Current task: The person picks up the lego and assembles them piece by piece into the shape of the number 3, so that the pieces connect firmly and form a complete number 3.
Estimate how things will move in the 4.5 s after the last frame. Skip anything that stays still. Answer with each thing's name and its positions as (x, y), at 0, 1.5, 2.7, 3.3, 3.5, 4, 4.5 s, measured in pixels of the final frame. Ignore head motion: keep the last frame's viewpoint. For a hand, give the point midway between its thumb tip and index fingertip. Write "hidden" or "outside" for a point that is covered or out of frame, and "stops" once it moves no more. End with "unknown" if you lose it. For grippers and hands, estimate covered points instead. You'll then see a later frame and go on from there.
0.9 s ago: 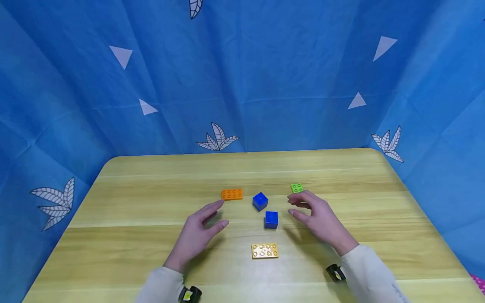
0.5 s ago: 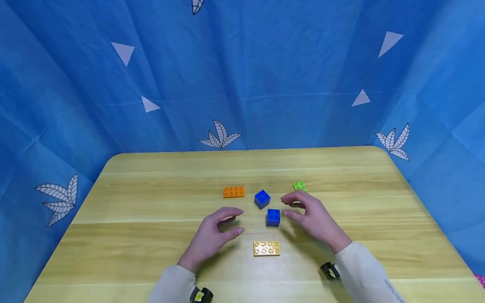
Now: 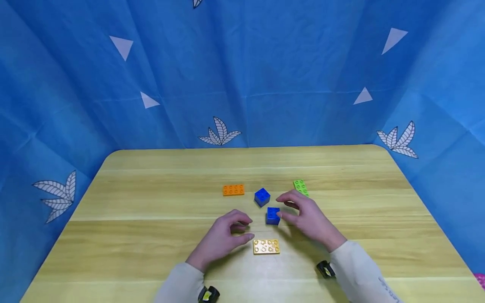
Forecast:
blue square lego brick: (273, 215) (275, 215) (275, 235) (275, 240) stops
left hand: (255, 229) (263, 242) stops
right hand: (278, 207) (276, 211) (276, 233) (274, 238) (275, 238) (271, 240) (270, 241)

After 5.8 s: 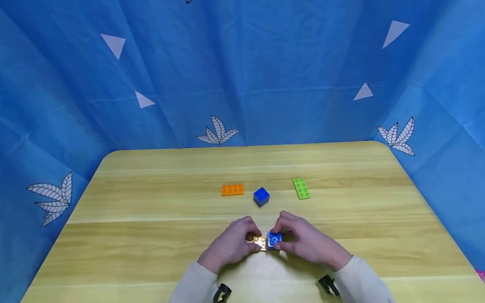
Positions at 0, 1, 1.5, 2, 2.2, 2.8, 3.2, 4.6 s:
left hand: (263, 242) (263, 242) (259, 231) (243, 194) (237, 187) (236, 185) (236, 189) (237, 198)

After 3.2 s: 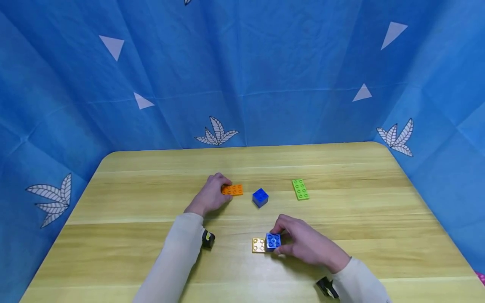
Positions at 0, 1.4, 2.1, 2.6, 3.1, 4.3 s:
orange flat lego plate: (233, 190) (234, 198) (245, 211) (251, 218) (257, 229) (267, 238)
left hand: (234, 190) (235, 200) (247, 212) (253, 219) (260, 229) (268, 239)

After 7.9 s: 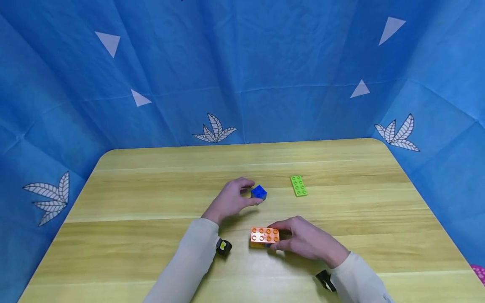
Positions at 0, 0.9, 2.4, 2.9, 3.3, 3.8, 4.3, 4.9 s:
blue square lego brick: (258, 193) (259, 195) (255, 193) (255, 195) (257, 196) (254, 197) (258, 200) (261, 207)
left hand: (260, 192) (261, 195) (258, 193) (257, 195) (259, 196) (258, 197) (262, 200) (265, 208)

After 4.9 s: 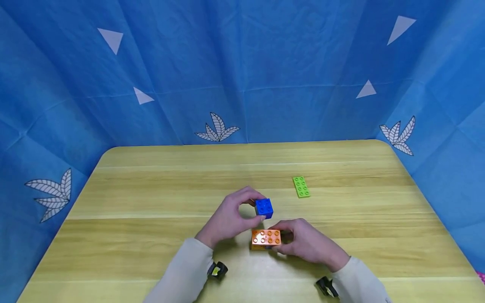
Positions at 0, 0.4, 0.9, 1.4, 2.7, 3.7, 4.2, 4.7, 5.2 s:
blue square lego brick: (264, 208) (266, 215) (268, 221) (272, 226) (276, 233) stops
left hand: (267, 209) (271, 215) (273, 222) (276, 227) (278, 233) (278, 235) (279, 234) (276, 197) (283, 179)

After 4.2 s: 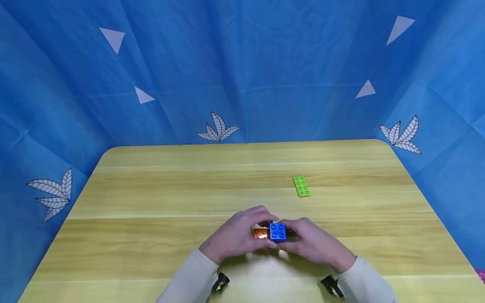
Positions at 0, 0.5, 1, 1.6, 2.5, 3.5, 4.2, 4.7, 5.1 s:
green flat lego plate: (302, 186) (302, 186) (302, 186) (302, 186) (296, 186) (267, 190) (249, 184) (250, 194) (251, 198)
left hand: (280, 233) (277, 196) (283, 179) (300, 179) (292, 186) (264, 187) (246, 186) (247, 195) (248, 198)

